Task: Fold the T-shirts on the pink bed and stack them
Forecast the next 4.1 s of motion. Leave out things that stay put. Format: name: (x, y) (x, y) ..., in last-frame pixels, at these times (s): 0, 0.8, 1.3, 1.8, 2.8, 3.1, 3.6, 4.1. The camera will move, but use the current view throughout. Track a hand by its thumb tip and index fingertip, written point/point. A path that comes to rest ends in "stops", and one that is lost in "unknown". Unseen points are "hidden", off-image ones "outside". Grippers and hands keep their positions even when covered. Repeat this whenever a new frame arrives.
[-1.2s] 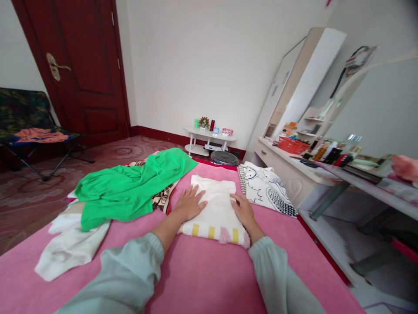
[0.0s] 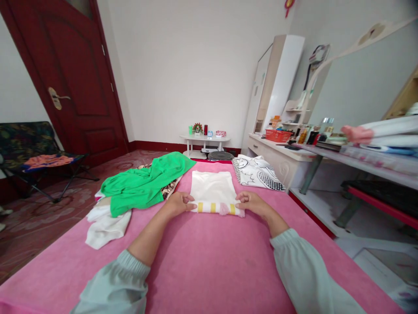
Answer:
left hand: (196, 206)/(193, 201) (196, 188)/(194, 181) (198, 176)/(196, 171) (206, 173)/(205, 167) (213, 177)/(210, 173) (213, 178)/(207, 173) (204, 182)/(199, 176) (198, 192)/(194, 187)
right hand: (237, 205)/(237, 200) (228, 189)/(230, 183) (225, 180)/(227, 174) (223, 170)/(226, 162) (214, 173)/(215, 172) (214, 175)/(218, 172) (222, 180)/(228, 176) (234, 189)/(236, 186)

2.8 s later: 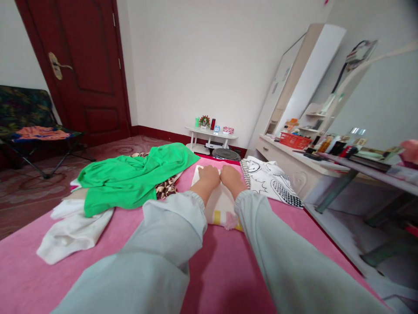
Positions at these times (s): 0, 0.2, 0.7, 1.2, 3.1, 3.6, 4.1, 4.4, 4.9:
white T-shirt with yellow and pink letters: (221, 202) (217, 200) (217, 198) (219, 197) (203, 189) (226, 212) (224, 215) (232, 212) (240, 231)
left hand: (220, 179)/(217, 173) (219, 180)/(212, 172) (208, 183)/(202, 174) (201, 197)/(196, 189) (186, 190)/(183, 191) (240, 265)/(245, 254) (193, 206)/(197, 189) (211, 220)/(209, 188) (194, 236)/(208, 241)
right hand: (221, 174)/(223, 173) (220, 176)/(224, 173) (229, 184)/(236, 179) (246, 200)/(248, 195) (209, 154)/(210, 153) (253, 201)/(258, 200) (245, 207)/(251, 197) (231, 266)/(227, 243) (293, 291)/(269, 282)

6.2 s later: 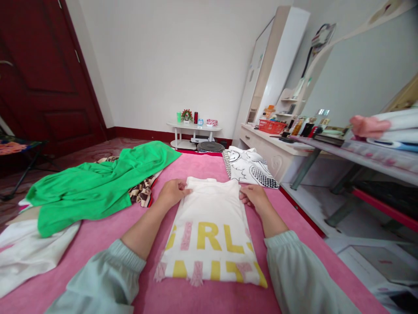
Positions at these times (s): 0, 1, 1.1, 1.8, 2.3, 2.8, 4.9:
white T-shirt with yellow and pink letters: (210, 229) (210, 227) (210, 226) (210, 226) (209, 225) (211, 223) (237, 239)
left hand: (190, 191)/(187, 187) (204, 193)/(206, 185) (201, 194)/(201, 184) (195, 186)/(197, 179) (194, 188)/(195, 177) (209, 202)/(206, 188) (218, 213)/(222, 231)
right hand: (240, 190)/(240, 193) (227, 186)/(225, 181) (222, 193)/(224, 184) (231, 189)/(229, 187) (228, 184)/(227, 175) (216, 197)/(219, 185) (233, 223)/(230, 225)

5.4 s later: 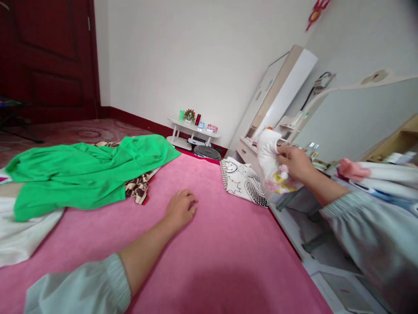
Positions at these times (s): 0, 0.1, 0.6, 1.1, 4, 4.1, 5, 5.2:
white T-shirt with yellow and pink letters: (256, 166) (258, 156) (241, 177) (240, 176) (241, 178) (241, 178) (238, 177) (237, 177)

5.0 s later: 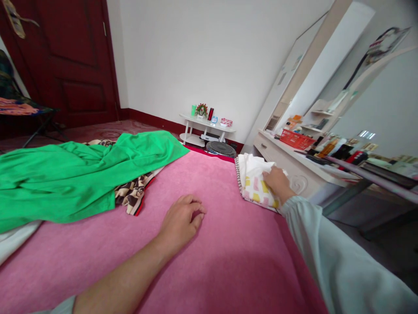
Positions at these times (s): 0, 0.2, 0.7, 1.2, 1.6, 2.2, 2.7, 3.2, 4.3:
white T-shirt with yellow and pink letters: (259, 179) (258, 179) (261, 180) (270, 186) stops
green T-shirt: (82, 175) (82, 175) (82, 175) (82, 175) (82, 175) (82, 175) (82, 175) (85, 166) (145, 250)
left hand: (200, 214)/(207, 214) (200, 215)/(207, 214) (201, 215)/(207, 214) (201, 215)/(207, 215) (204, 229)/(208, 217) (202, 250)/(202, 224) (194, 250)/(197, 225) (92, 196)/(99, 180) (165, 187)/(170, 183)

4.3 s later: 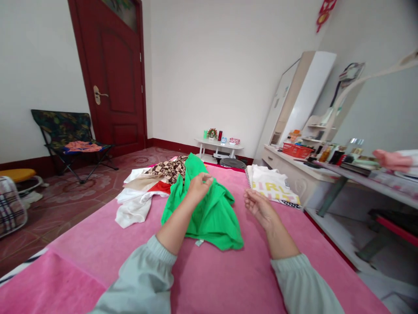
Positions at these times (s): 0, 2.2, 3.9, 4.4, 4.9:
green T-shirt: (204, 209) (221, 190) (217, 224) (220, 213) (220, 223)
left hand: (211, 178)/(212, 178) (205, 190)/(201, 182) (231, 231)/(251, 232) (206, 188)/(215, 182) (220, 183)/(227, 183)
right hand: (247, 191)/(246, 190) (242, 211)/(249, 190) (238, 205)/(234, 188) (266, 195)/(263, 191) (228, 205)/(235, 183)

